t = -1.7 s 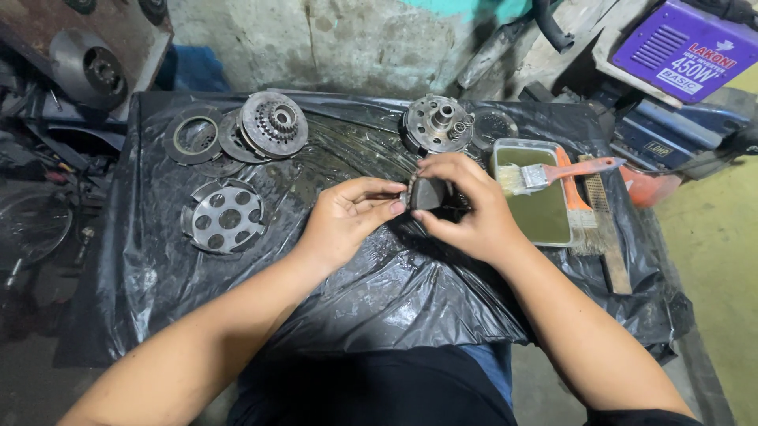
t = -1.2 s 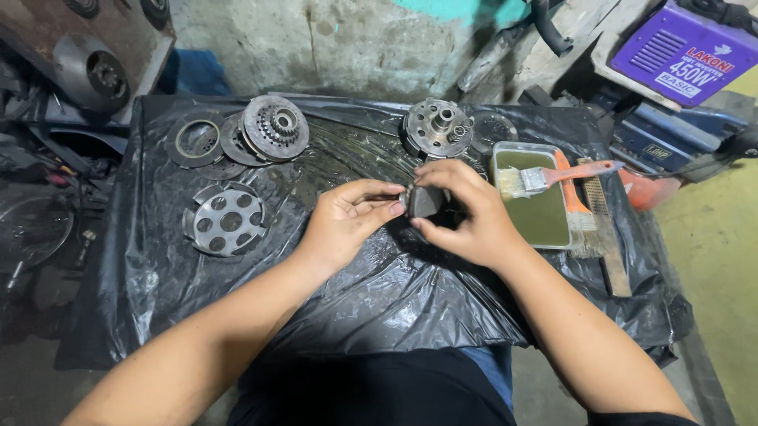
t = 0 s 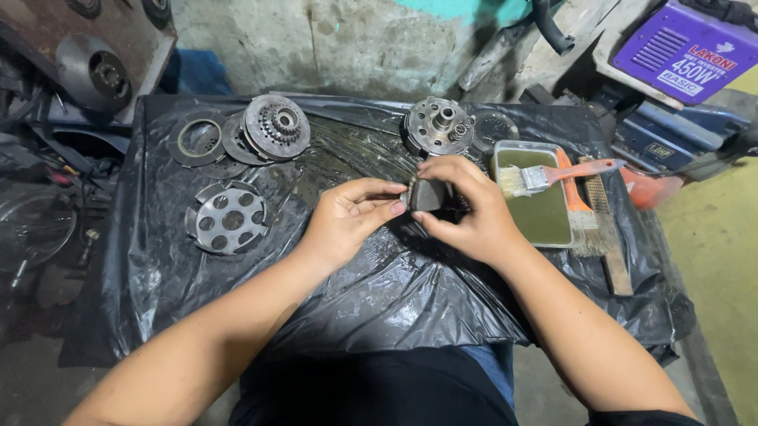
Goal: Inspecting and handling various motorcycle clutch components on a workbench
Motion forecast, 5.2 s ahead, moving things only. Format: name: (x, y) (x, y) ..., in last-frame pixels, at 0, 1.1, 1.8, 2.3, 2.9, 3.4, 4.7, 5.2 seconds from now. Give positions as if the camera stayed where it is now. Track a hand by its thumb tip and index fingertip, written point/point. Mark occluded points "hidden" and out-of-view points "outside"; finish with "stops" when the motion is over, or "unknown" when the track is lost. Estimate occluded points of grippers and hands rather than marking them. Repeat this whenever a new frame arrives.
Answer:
dark wooden wire brush: (429, 194) (428, 194) (431, 192) (427, 197) (428, 193) (425, 204) (437, 187) (553, 144)
right hand: (414, 212)/(421, 180) (413, 212)/(420, 181) (416, 209)/(424, 178) (412, 213)/(420, 183) (415, 209)/(423, 179) (410, 222)/(415, 189) (421, 205)/(428, 169) (536, 154)/(551, 109)

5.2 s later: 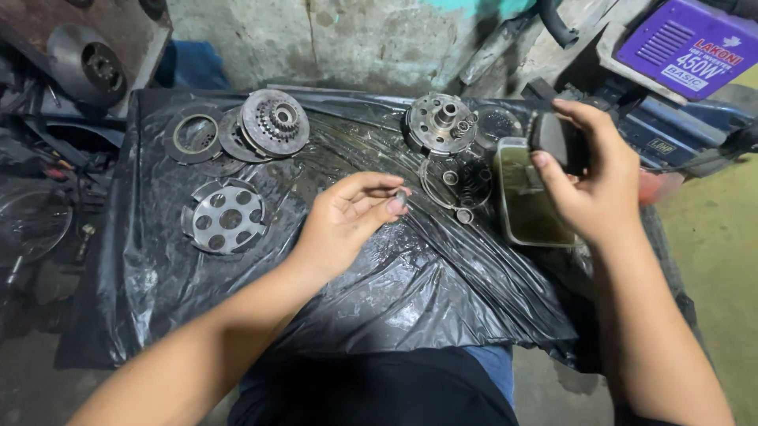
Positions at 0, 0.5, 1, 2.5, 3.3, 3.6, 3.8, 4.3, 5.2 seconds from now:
dark wooden wire brush: (560, 143) (571, 121) (546, 128) (541, 138) (534, 135) (528, 136) (522, 126) (461, 181) (442, 198)
left hand: (401, 210)/(402, 184) (401, 210)/(414, 189) (400, 211)/(409, 203) (404, 219)/(404, 196) (401, 215)/(405, 196) (401, 218)/(402, 192) (401, 217)/(400, 190) (401, 216)/(394, 201) (401, 221)/(398, 212)
right hand: (543, 153)/(559, 106) (566, 133)/(565, 98) (548, 109)/(558, 116) (550, 119)/(552, 124) (561, 97)/(550, 114) (562, 102)/(537, 121) (556, 112)/(535, 116) (471, 180)/(457, 166) (443, 196)/(428, 184)

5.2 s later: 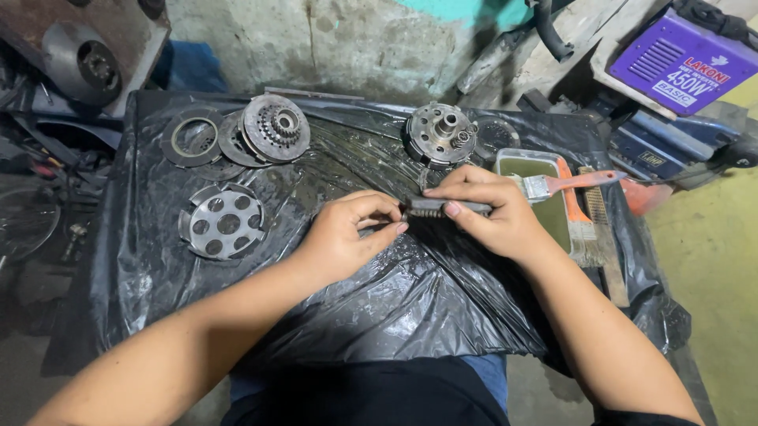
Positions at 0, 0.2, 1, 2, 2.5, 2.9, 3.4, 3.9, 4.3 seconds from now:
dark wooden wire brush: (443, 207) (441, 207) (504, 166) (437, 225) (435, 226) (432, 229) (432, 227) stops
small metal nut: (403, 217) (402, 217) (386, 199) (409, 228) (410, 232) (406, 237) (405, 235) stops
left hand: (401, 229)/(399, 220) (402, 228)/(400, 220) (388, 210)/(385, 209) (403, 235)/(403, 232) (402, 239)/(402, 235) (401, 242)/(399, 238) (400, 241)/(399, 236) stops
right hand: (444, 206)/(429, 193) (441, 206)/(428, 191) (518, 168)/(495, 137) (426, 240)/(432, 210) (427, 243)/(437, 217) (425, 250)/(432, 221) (423, 245)/(432, 217) (428, 241)/(435, 215) (427, 238)/(434, 213)

